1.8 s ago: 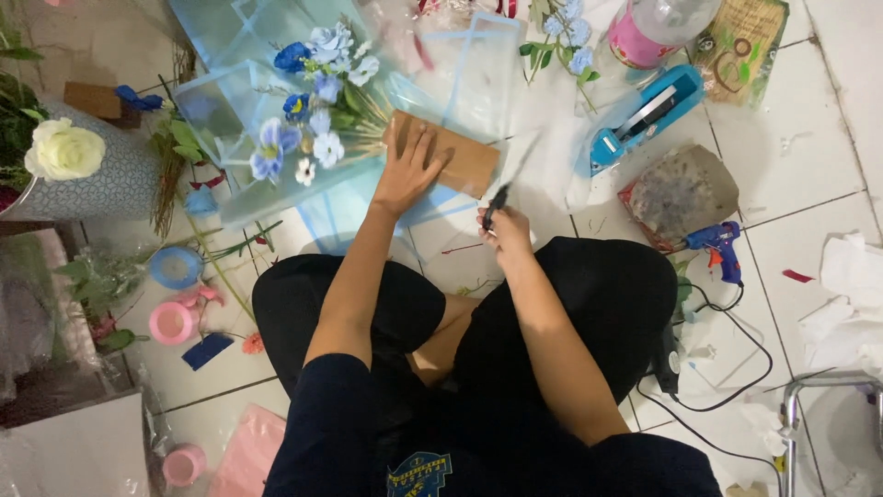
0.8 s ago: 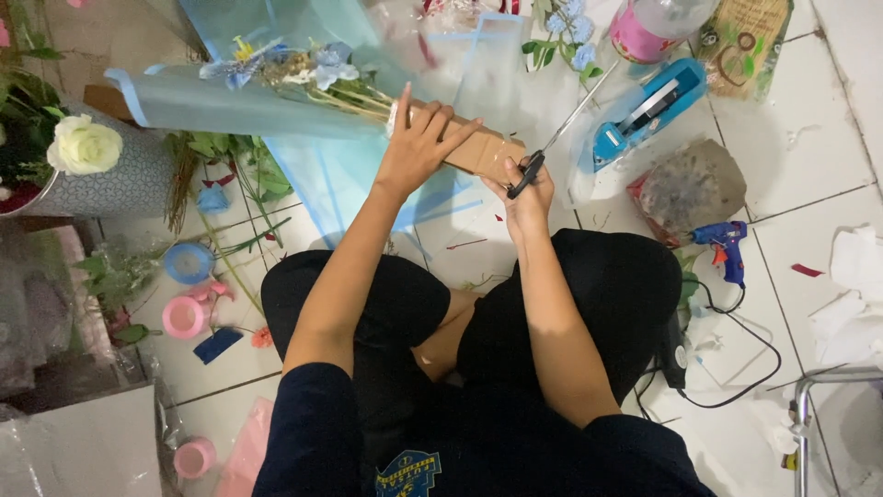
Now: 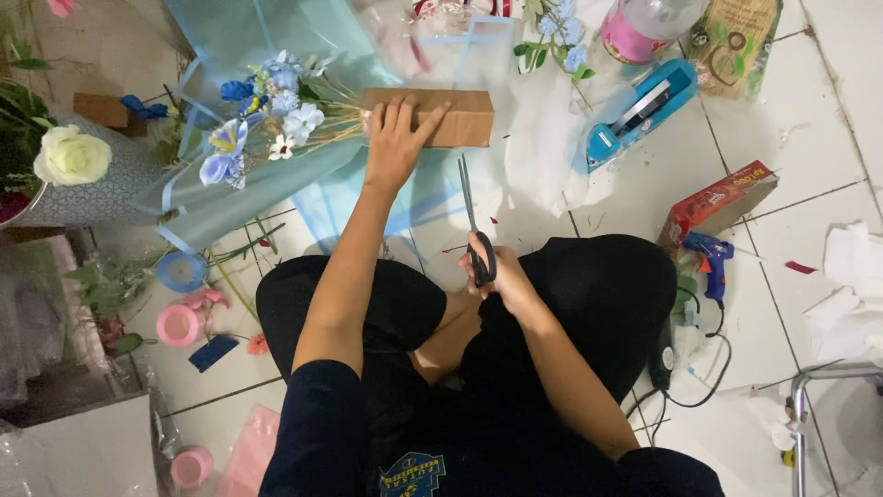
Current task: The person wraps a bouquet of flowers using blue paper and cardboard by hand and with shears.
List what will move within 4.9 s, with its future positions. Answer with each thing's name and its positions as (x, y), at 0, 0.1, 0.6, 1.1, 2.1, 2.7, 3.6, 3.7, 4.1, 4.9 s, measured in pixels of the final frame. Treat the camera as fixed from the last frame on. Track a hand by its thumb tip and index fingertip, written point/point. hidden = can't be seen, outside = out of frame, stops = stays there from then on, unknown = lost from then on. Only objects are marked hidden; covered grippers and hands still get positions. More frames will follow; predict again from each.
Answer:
blue flower bouquet with cardboard base and blue wrap: (331, 121) (333, 124) (337, 130) (343, 132) (344, 133) (352, 133) (316, 112) (313, 108) (331, 140) (326, 138)
black-handled scissors: (473, 232) (473, 229) (476, 223) (476, 218) (475, 210) stops
left hand: (424, 118)/(442, 106) (424, 120)/(445, 111) (421, 124)/(449, 124) (437, 131)/(453, 136) (450, 135)/(460, 137) (459, 138)/(475, 143) (420, 136)/(451, 89) (425, 137)/(450, 92) (442, 163)/(446, 118) (440, 156)/(453, 108)
right hand: (468, 231)/(461, 264) (467, 230)/(463, 263) (472, 223)/(463, 257) (470, 219)/(468, 250) (470, 208)/(468, 245) (480, 200)/(468, 238) (465, 220)/(469, 250) (466, 221)/(468, 248) (475, 214)/(477, 247) (468, 215)/(477, 244)

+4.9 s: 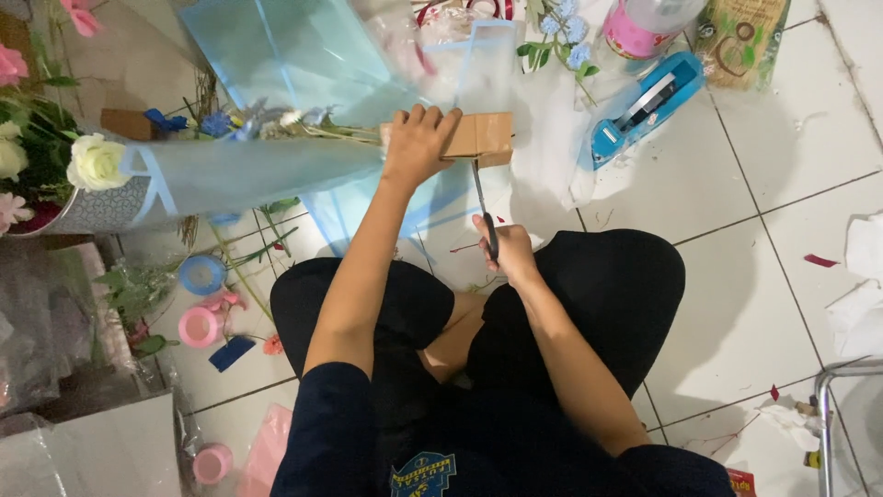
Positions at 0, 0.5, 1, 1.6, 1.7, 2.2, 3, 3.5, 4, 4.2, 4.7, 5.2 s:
blue flower bouquet with cardboard base and blue wrap: (331, 146) (309, 114) (323, 134) (328, 130) (327, 122) (342, 120) (350, 112) (329, 109) (330, 97) (331, 88) (333, 95) (336, 94)
left hand: (443, 161)/(454, 113) (443, 143)/(444, 83) (449, 154)/(458, 91) (460, 169)/(471, 110) (458, 173)/(474, 108) (461, 136)/(501, 133) (463, 131)/(479, 124) (431, 139)/(461, 113) (428, 136)/(463, 113) (430, 132)/(461, 112) (428, 136)/(461, 109) (447, 129)/(470, 118)
right hand: (471, 218)/(481, 246) (475, 224)/(476, 246) (474, 213)/(480, 241) (478, 209)/(470, 242) (471, 216)/(471, 246) (483, 211)/(479, 242) (477, 212)/(477, 241) (475, 211)/(469, 242) (465, 211)/(469, 240) (460, 217)/(467, 245) (484, 202)/(465, 241) (482, 191)/(467, 228)

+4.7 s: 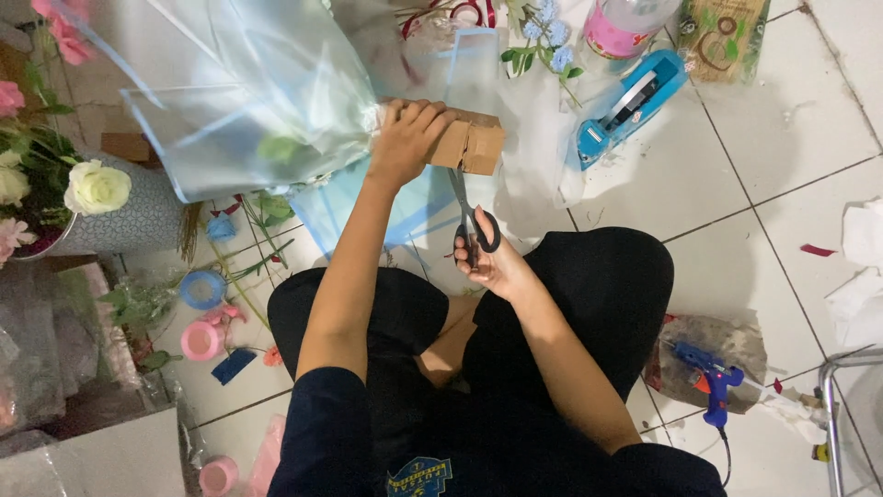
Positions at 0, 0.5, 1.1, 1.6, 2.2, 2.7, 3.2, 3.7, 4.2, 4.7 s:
blue flower bouquet with cardboard base and blue wrap: (324, 108) (327, 107) (324, 100) (304, 84) (363, 80) (366, 96) (369, 96) (364, 95) (374, 95) (375, 99)
black-handled scissors: (465, 210) (469, 203) (472, 207) (526, 215) (479, 248) (466, 248) (461, 246) (460, 241) (462, 239) (457, 244)
left hand: (420, 143)/(449, 115) (437, 136)/(459, 124) (421, 138)/(454, 110) (387, 123)/(425, 103) (383, 135)/(401, 135) (391, 151)/(412, 151) (378, 150)/(418, 140) (389, 151)/(409, 135) (397, 151)/(418, 132) (380, 148)/(390, 146)
right hand: (475, 205)/(459, 245) (473, 195)/(461, 232) (469, 213)/(465, 238) (494, 250)/(499, 250) (514, 265)/(493, 305) (495, 260)/(481, 303) (471, 267)/(474, 293) (467, 254)/(465, 287) (468, 252)/(468, 285) (455, 262)/(466, 288)

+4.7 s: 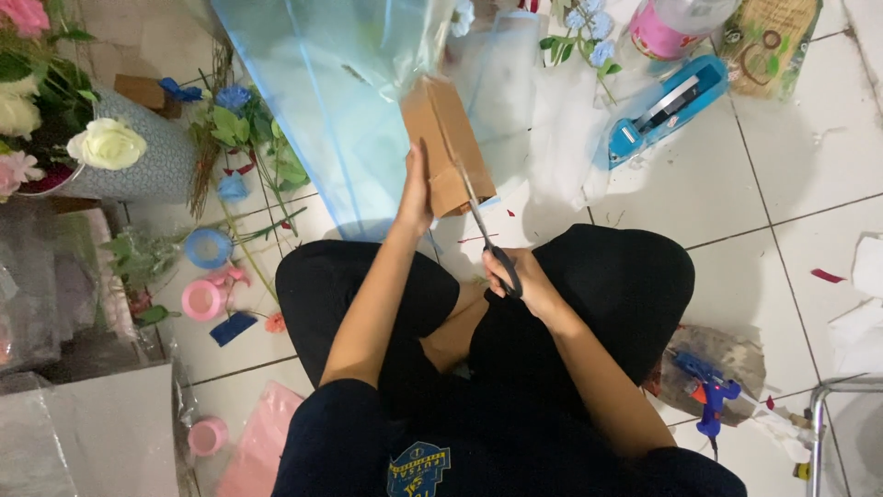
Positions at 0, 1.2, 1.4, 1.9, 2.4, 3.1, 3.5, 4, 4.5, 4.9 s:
blue flower bouquet with cardboard base and blue wrap: (418, 72) (428, 70) (427, 67) (417, 53) (349, 71) (381, 35) (392, 34) (439, 54) (423, 68) (410, 71)
black-handled scissors: (483, 232) (482, 228) (480, 226) (476, 230) (556, 152) (572, 167) (559, 155) (557, 170) (612, 163) (600, 165)
left hand: (419, 123)/(424, 123) (446, 138)/(419, 123) (444, 138)/(420, 123) (423, 132)/(399, 124) (450, 143)/(409, 132) (505, 91)/(455, 91) (523, 92)/(472, 95) (510, 122)/(464, 113) (494, 164)/(494, 108) (472, 82)/(536, 79)
right hand: (480, 250)/(486, 277) (475, 242)/(480, 268) (480, 238)/(475, 266) (474, 246)/(475, 276) (517, 156)/(524, 165) (515, 174)/(532, 171) (522, 174)/(538, 184) (515, 190)/(531, 197) (541, 187)/(559, 166) (549, 204)/(553, 173)

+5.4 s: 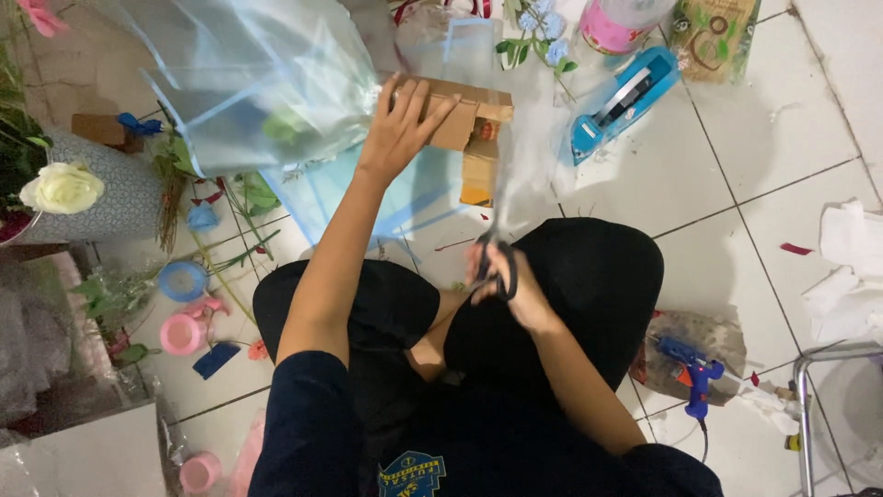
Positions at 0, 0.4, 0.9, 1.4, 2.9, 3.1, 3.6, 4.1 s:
black-handled scissors: (494, 232) (470, 215) (470, 193) (477, 198) (477, 192) (460, 202) (472, 191) (476, 181)
left hand: (420, 107)/(458, 92) (417, 119)/(456, 104) (432, 121)/(454, 120) (438, 105)/(458, 97) (438, 126)/(452, 63) (422, 121)/(442, 63) (412, 115)/(450, 77) (443, 141)/(468, 80)
right hand: (489, 250)/(465, 257) (478, 218)/(443, 250) (470, 188)/(449, 226) (457, 203)/(463, 234) (463, 196)/(463, 211) (470, 215)/(436, 240) (481, 195)/(453, 225) (472, 183)/(459, 208)

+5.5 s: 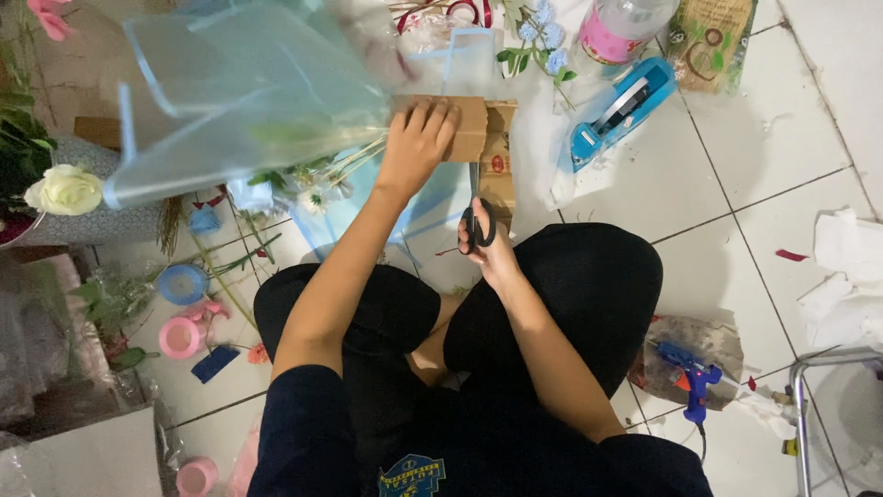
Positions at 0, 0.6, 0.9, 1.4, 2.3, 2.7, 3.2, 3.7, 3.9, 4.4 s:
blue flower bouquet with cardboard base and blue wrap: (331, 121) (322, 125) (300, 107) (307, 105) (313, 123) (316, 120) (326, 114) (319, 128) (321, 127) (330, 139)
black-handled scissors: (475, 197) (474, 206) (466, 205) (473, 190) (476, 204) (480, 205) (483, 210) (477, 210) (479, 216) (480, 220)
left hand: (449, 123)/(453, 109) (414, 133)/(436, 105) (400, 116)/(426, 84) (410, 123)/(437, 90) (429, 152)/(447, 117) (437, 153)/(446, 103) (455, 159)/(472, 111) (442, 144)/(450, 108) (443, 138)/(452, 104) (439, 146)/(457, 126)
right hand: (473, 198)/(461, 227) (462, 211)/(458, 243) (456, 214)/(453, 238) (489, 204)/(441, 222) (473, 213)/(460, 232) (466, 216)/(464, 237) (474, 217)/(467, 244) (471, 224)/(455, 235) (469, 228)/(472, 251) (472, 237)/(460, 241)

